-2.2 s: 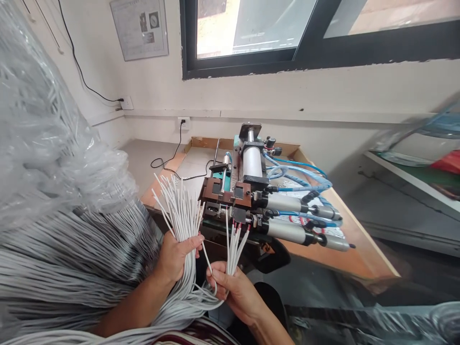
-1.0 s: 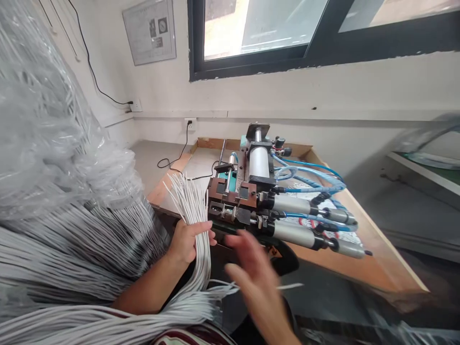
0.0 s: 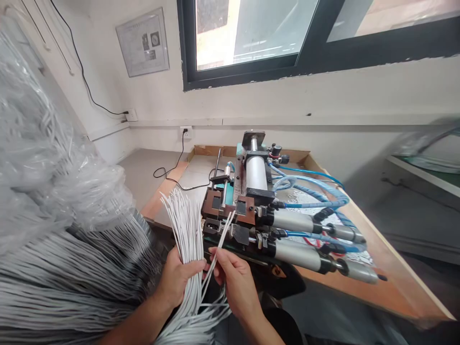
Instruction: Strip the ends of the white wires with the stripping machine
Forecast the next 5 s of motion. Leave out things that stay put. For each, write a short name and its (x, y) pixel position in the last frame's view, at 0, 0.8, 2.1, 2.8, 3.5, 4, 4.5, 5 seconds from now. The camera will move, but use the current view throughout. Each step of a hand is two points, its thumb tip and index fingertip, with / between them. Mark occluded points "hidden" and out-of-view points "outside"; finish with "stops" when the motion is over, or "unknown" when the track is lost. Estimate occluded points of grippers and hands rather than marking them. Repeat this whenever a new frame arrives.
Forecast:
small bunch of stripped white wires: hidden hidden (240, 246) (245, 249) (245, 253) (234, 248) (247, 262) (239, 261)
left hand: (206, 263)/(202, 254) (204, 255)/(197, 251) (208, 258)/(202, 249) (205, 252)/(200, 247) (204, 254)/(199, 248) (209, 261)/(204, 251) (207, 264)/(201, 258) (209, 267)/(204, 256)
right hand: (216, 249)/(207, 252) (223, 243)/(215, 251) (218, 241)/(213, 246) (221, 245)/(222, 254) (221, 249)/(216, 252) (215, 241)/(210, 247) (218, 257)/(216, 265) (214, 253)/(210, 257)

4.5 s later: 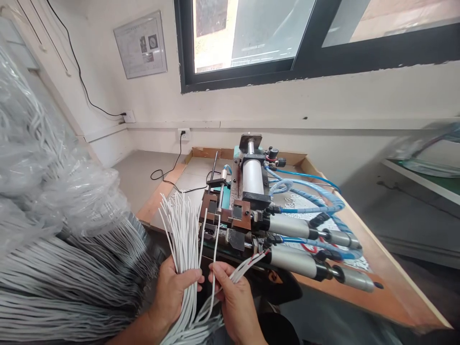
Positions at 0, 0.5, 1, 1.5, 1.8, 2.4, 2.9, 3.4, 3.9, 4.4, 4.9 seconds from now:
large bundle of white wires: (188, 266) (188, 269) (188, 264) (188, 266) (188, 266) (186, 264) (188, 266) (186, 255) (190, 268) (184, 267) (186, 271)
small bunch of stripped white wires: (241, 269) (234, 268) (238, 260) (238, 265) (238, 262) (239, 266) (233, 264) (241, 253) (236, 262) (237, 270) (236, 276)
left hand: (201, 271)/(196, 265) (203, 274)/(199, 263) (202, 267)/(196, 260) (204, 273)/(198, 263) (205, 272)/(197, 264) (200, 268)/(196, 263) (201, 269)/(199, 261) (200, 258)/(196, 253) (204, 277)/(202, 265) (198, 273)/(193, 269) (202, 278)/(197, 272)
right hand: (213, 263)/(210, 272) (208, 260)/(204, 264) (214, 250)/(210, 259) (214, 257)/(210, 263) (214, 251)/(211, 260) (215, 258)/(213, 266) (206, 259)/(203, 265) (217, 244)/(215, 246) (213, 256)/(211, 262) (209, 269)/(210, 281) (210, 268)/(209, 270)

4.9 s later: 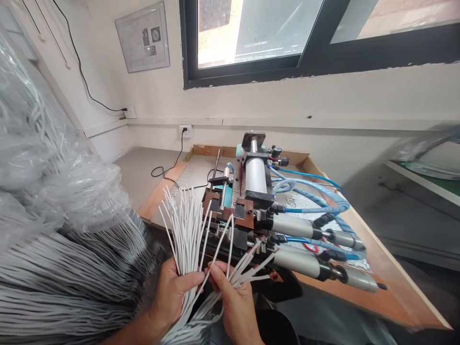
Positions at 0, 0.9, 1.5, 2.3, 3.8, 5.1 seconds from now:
large bundle of white wires: (188, 268) (193, 262) (192, 260) (193, 262) (195, 256) (188, 261)
small bunch of stripped white wires: (239, 274) (242, 261) (237, 248) (239, 254) (238, 249) (246, 265)
left hand: (204, 275)/(199, 269) (207, 269)/(205, 262) (207, 266)/(203, 257) (207, 265)/(205, 257) (210, 261)/(211, 255) (205, 269)/(205, 268)
right hand: (213, 266)/(211, 267) (215, 254)/(212, 261) (215, 249)/(210, 256) (212, 249)/(208, 254) (214, 245)/(209, 248) (218, 262)/(215, 267)

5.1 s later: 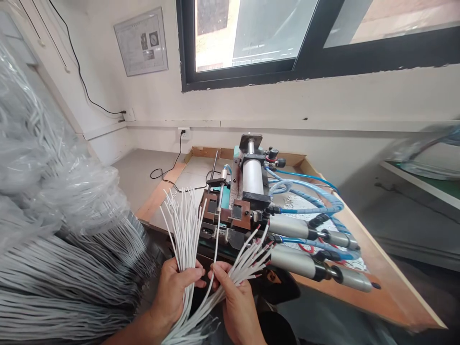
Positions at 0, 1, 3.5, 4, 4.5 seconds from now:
large bundle of white wires: (186, 263) (176, 257) (183, 256) (181, 257) (185, 265)
small bunch of stripped white wires: (243, 266) (237, 292) hidden hidden hidden
single white wire: (215, 259) (207, 280) (203, 294) (199, 300) (208, 311)
left hand: (202, 271)/(203, 270) (195, 257)/(194, 257) (201, 262)/(196, 256) (198, 264)/(197, 261) (203, 273)/(204, 271)
right hand: (215, 264)/(213, 269) (212, 296)/(211, 302) unknown

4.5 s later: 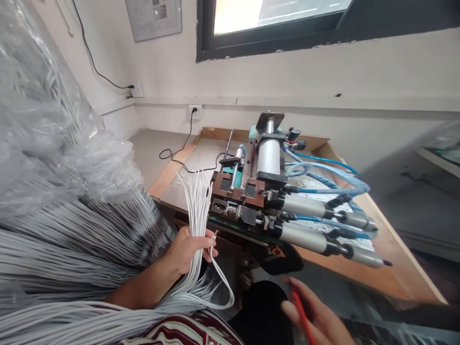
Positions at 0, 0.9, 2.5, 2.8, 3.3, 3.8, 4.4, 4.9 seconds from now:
large bundle of white wires: (198, 234) (200, 241) (192, 228) (198, 225) (190, 219) (187, 209) (195, 214) (202, 227)
single white wire: (219, 271) (216, 281) (214, 259) (220, 255) (218, 239) (234, 227) (229, 219) (218, 246)
left hand: (215, 241)/(215, 240) (219, 254)/(220, 246) (212, 232)/(207, 233) (215, 227)/(213, 231) (210, 218)/(207, 222) (202, 206)/(199, 211) (211, 214)/(209, 216) (220, 230)/(217, 229)

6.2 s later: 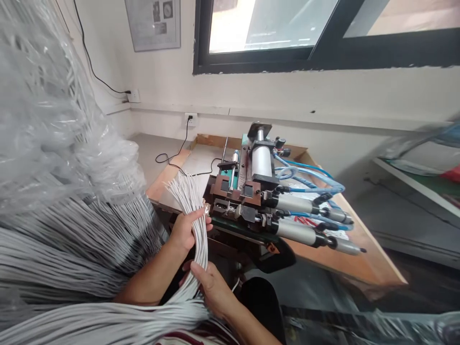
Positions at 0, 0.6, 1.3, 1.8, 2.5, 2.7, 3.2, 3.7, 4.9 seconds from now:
large bundle of white wires: (199, 228) (204, 228) (207, 220) (208, 229) (206, 231) (206, 229) (207, 222) (210, 226) (204, 228)
small bunch of stripped white wires: hidden (231, 226) (233, 210) (250, 220) (244, 224) (251, 227) (254, 221) (253, 221) (257, 239)
left hand: (206, 208)/(205, 209) (218, 228)/(217, 228) (220, 218)/(216, 218) (224, 229)/(223, 230) (225, 232)/(222, 233) (222, 228)/(219, 229) (220, 219)/(217, 222) (228, 226)/(225, 228) (219, 228)/(214, 228)
right hand: (191, 262)/(178, 270) (228, 224)/(220, 227) (233, 209)/(227, 218) (231, 216)/(224, 222) (226, 219)/(219, 227) (228, 222)/(220, 230) (233, 212)/(228, 219) (230, 216)/(220, 220) (234, 226)/(228, 230)

